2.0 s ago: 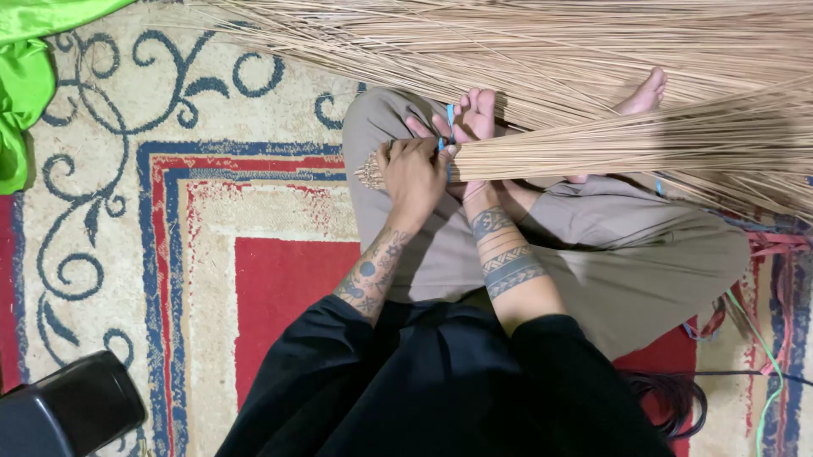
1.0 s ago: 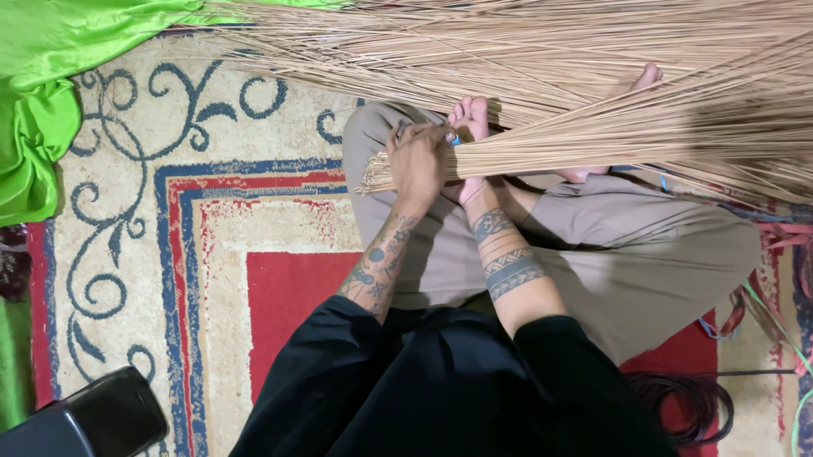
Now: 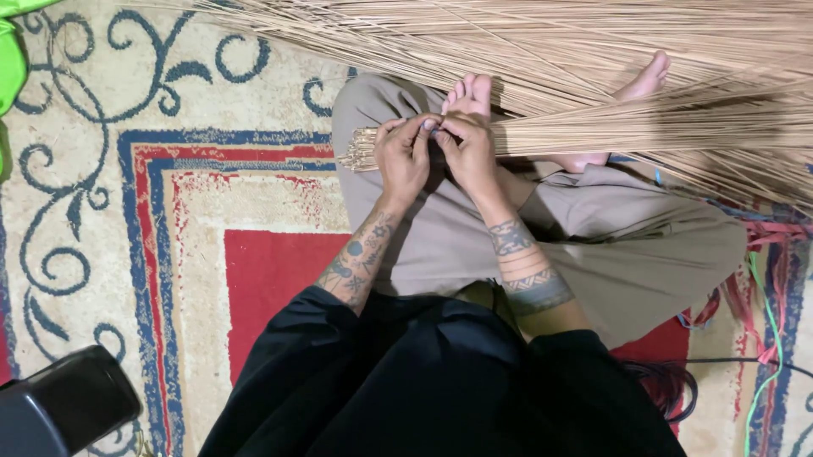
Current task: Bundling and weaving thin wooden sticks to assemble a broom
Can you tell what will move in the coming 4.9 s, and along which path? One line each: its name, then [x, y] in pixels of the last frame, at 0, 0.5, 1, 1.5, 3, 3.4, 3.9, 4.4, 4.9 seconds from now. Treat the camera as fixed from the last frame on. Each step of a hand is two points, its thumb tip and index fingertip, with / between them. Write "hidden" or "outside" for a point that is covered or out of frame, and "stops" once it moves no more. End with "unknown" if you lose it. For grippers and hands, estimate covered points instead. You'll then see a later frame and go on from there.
blue plastic tie string: [432, 127] [438, 111] [451, 107] [433, 145] [439, 141] [434, 147] [432, 149] [434, 140] hidden
left hand: [429, 122]/[437, 122] [443, 121]/[451, 115] [425, 119]/[428, 109] [434, 112]/[436, 103] [435, 154]/[429, 152] [432, 126]/[439, 125] [423, 130]/[416, 134] [428, 132]/[428, 127] [423, 138]/[416, 142]
right hand: [432, 130]/[428, 121] [445, 123]/[433, 110] [454, 106]/[438, 120] [438, 118]/[433, 116] [433, 143]/[432, 135] [440, 128]/[435, 133] [439, 153]/[438, 160] [451, 118]/[445, 128] [434, 99]/[430, 116]

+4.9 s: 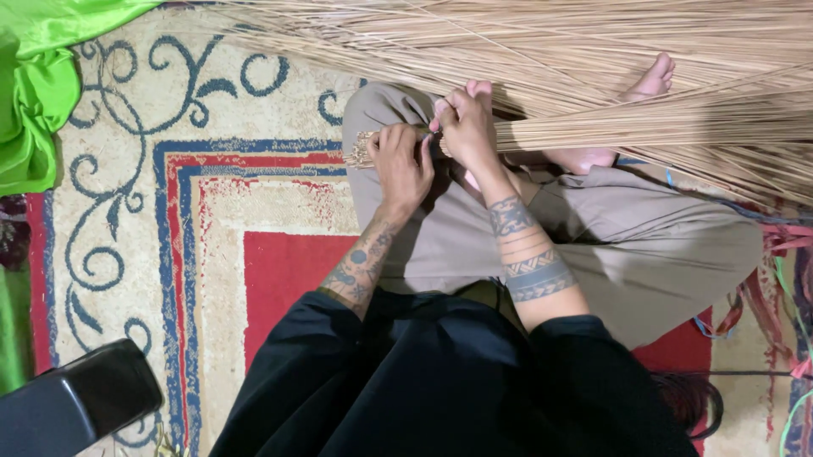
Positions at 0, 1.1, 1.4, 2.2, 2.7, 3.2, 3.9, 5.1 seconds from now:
blue plastic tie string: hidden [438, 143] [439, 134] [439, 147] [452, 118] [436, 135] [434, 144] [438, 143]
left hand: [428, 138]/[422, 142] [427, 145]/[431, 143] [428, 117]/[427, 118] [433, 138]/[433, 142] [437, 143]/[430, 146] [430, 121]/[428, 128] [424, 114]/[426, 117] [427, 116]/[422, 87]
right hand: [439, 102]/[436, 118] [449, 134]/[445, 120] [448, 139]/[459, 144] [437, 123]/[441, 119] [433, 116]/[442, 115] [440, 146]/[434, 138] [426, 117]/[435, 108] [439, 137]/[441, 128]

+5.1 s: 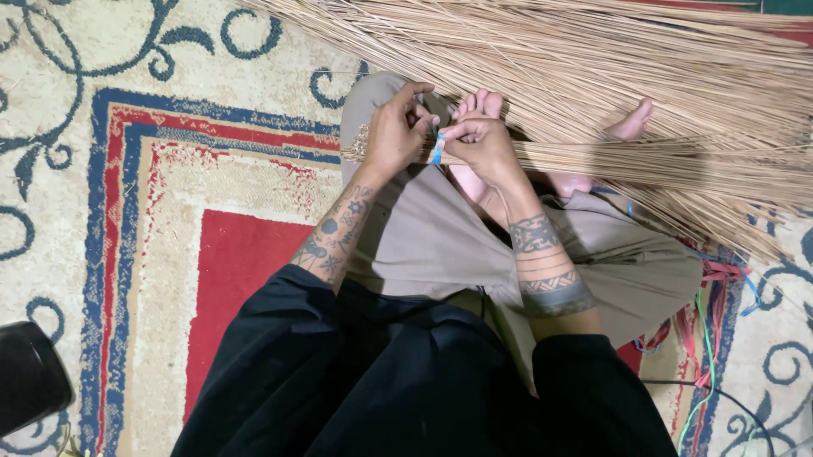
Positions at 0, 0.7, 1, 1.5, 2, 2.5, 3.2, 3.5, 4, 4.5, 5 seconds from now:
left hand: [433, 121]/[434, 91] [439, 125]/[439, 103] [438, 122]/[434, 106] [437, 137]/[442, 133] [442, 144]/[439, 143] [445, 149]/[440, 156] [442, 149]/[442, 146] stops
right hand: [439, 143]/[443, 135] [437, 134]/[442, 124] [431, 135]/[438, 126] [448, 135]/[445, 124] [445, 141]/[445, 132] [456, 147]/[446, 139] [454, 152]/[446, 130] [449, 152]/[447, 125] [451, 151]/[458, 125] [454, 141]/[459, 117] [453, 142]/[456, 116]

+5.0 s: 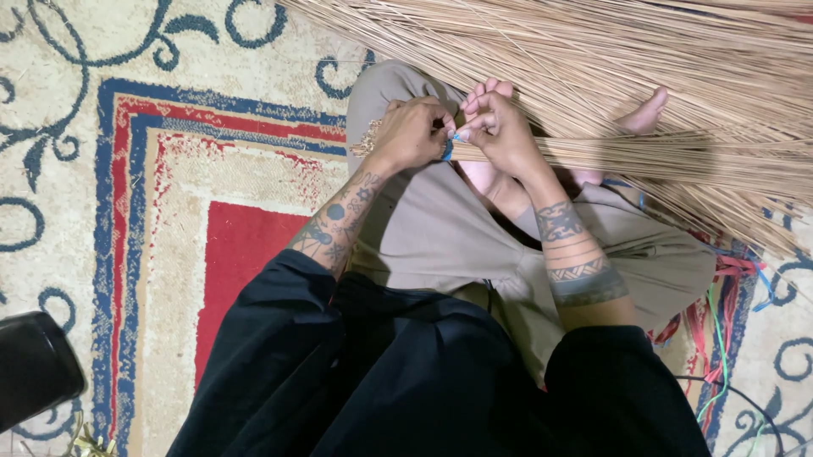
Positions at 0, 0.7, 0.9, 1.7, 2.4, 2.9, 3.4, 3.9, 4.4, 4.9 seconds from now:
right hand: [461, 133]/[464, 105] [452, 135]/[458, 104] [452, 128]/[455, 104] [455, 129]/[464, 132] [458, 142]/[458, 142] [462, 142]/[463, 141] [477, 146]/[476, 140] [461, 142]/[462, 139] [461, 145]/[461, 143] [458, 150]/[460, 147]

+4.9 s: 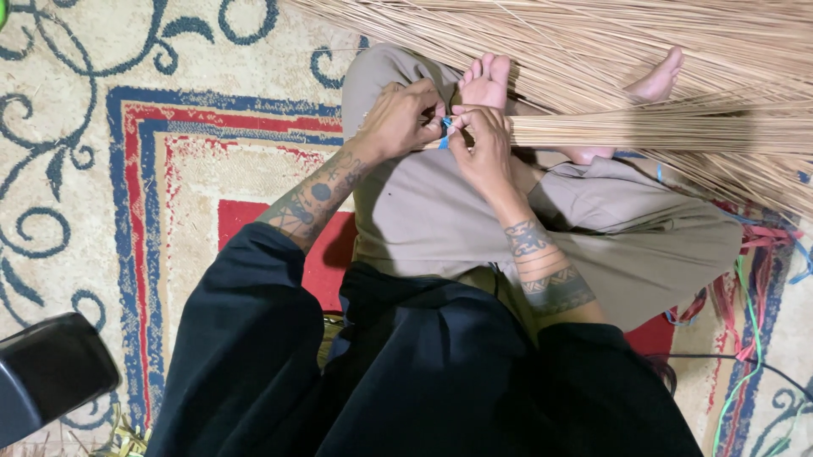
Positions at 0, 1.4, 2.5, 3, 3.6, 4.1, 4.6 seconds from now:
blue plastic tie string: [446, 129] [444, 131] [444, 132] [445, 131] [442, 138] [444, 136] [418, 140]
left hand: [436, 124]/[436, 118] [437, 117]/[438, 117] [433, 121]/[436, 122] [432, 124]/[436, 120] [433, 124]/[435, 122] [434, 161]/[439, 113] [420, 158]/[410, 122]
right hand: [454, 134]/[455, 131] [455, 134]/[460, 125] [452, 129]/[451, 122] [464, 131]/[459, 128] [455, 144]/[459, 126] [533, 132]/[568, 134] [624, 90]/[650, 89]

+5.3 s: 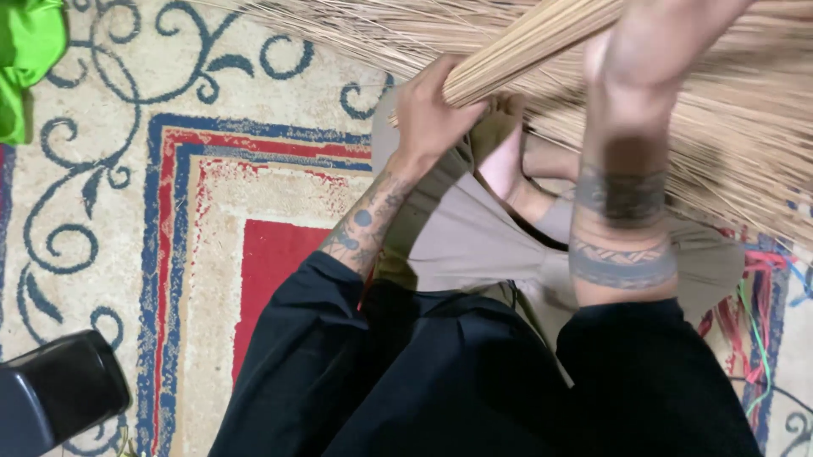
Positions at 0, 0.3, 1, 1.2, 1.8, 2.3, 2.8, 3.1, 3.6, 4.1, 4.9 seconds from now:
bundle of thin wooden sticks: [553, 28] [701, 77] [740, 97] [745, 88] [717, 101] [681, 85] [659, 98] [690, 73] [712, 67] [724, 62] [714, 65]
blue plastic tie string: hidden hidden hidden hidden hidden hidden hidden [589, 159] [642, 125] [640, 121] [602, 146]
left hand: [484, 97]/[470, 59] [631, 146]/[631, 121] [635, 178]/[642, 147] [640, 174]/[649, 146] [625, 173]/[623, 156] [604, 190]/[600, 167] [582, 194]/[577, 163] [605, 194]/[598, 137] [601, 283]/[585, 180] [610, 244]/[559, 140] [549, 227]/[548, 168]
right hand: outside outside [735, 72]/[768, 72] [763, 51]/[787, 54] [688, 94]/[698, 100] [641, 99]/[677, 101] [603, 122]/[611, 125] [627, 81]/[635, 83] [696, 38]/[704, 58] [669, 40]/[674, 36] [635, 82]/[651, 67]

